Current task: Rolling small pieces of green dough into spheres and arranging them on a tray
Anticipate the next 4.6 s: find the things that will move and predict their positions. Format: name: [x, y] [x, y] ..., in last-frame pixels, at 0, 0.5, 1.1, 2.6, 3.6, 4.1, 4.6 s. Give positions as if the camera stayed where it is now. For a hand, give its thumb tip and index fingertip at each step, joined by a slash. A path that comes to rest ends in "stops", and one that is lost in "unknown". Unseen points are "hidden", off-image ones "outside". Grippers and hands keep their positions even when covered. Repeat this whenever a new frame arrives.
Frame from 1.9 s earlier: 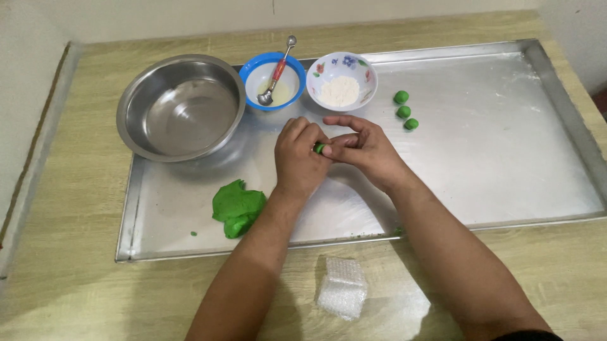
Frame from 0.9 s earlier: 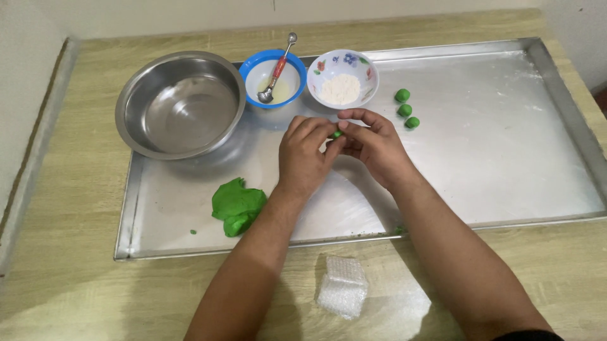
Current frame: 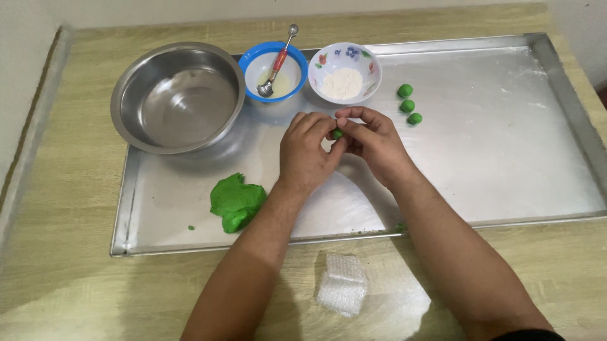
left hand: [341, 137]/[336, 131] [343, 140]/[338, 129] [343, 145]/[337, 129] [340, 142]/[340, 126] [339, 139]/[342, 113] [341, 141]/[344, 114] [341, 143]/[338, 114]

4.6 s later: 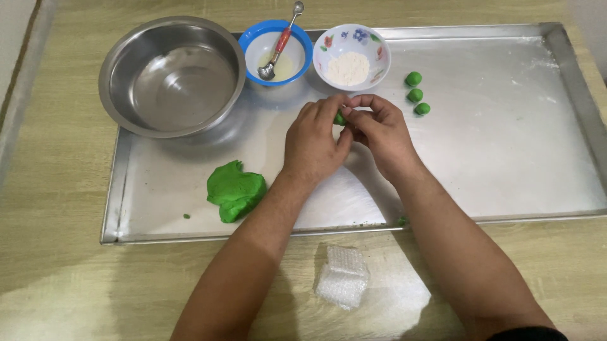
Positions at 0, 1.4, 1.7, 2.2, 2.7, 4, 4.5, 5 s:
small green dough ball: [340, 118] [326, 159] [331, 143] [341, 114] [340, 110] [342, 112] hidden hidden
left hand: [346, 132]/[345, 101] [328, 124]/[324, 123] [334, 146]/[324, 149] [347, 118]/[350, 97] [343, 120]/[346, 96] [347, 126]/[348, 98] [339, 123]/[353, 94] [339, 119]/[337, 81]
right hand: [346, 111]/[348, 106] [369, 100]/[370, 97] [371, 99]/[372, 97] [347, 102]/[349, 99] [346, 106]/[350, 95] [349, 108]/[357, 97] [348, 108]/[352, 91] [340, 118]/[333, 94]

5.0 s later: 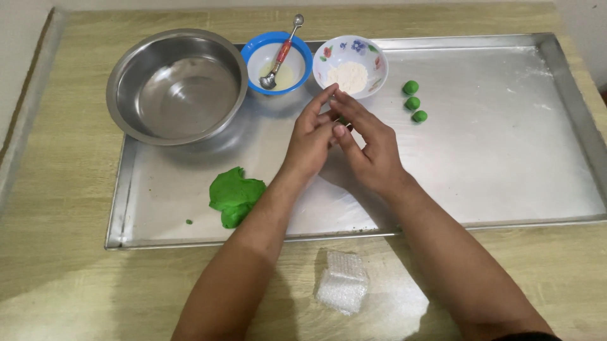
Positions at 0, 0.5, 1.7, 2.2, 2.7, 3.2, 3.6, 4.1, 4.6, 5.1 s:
left hand: [337, 127]/[335, 90] [296, 89]/[329, 80] [301, 87]/[346, 93] [287, 85]/[343, 79] [295, 88]/[346, 84] [305, 89]/[351, 88] [304, 89]/[350, 88] [305, 91]/[349, 85] [319, 97]/[348, 95] [329, 99]/[347, 102]
right hand: [338, 126]/[331, 103] [327, 135]/[329, 103] [315, 147]/[329, 93] [322, 144]/[332, 92] [321, 146]/[324, 99] [323, 145]/[325, 100] [323, 146]/[324, 101] [323, 143]/[325, 100] [325, 139]/[326, 104] [321, 140]/[320, 109]

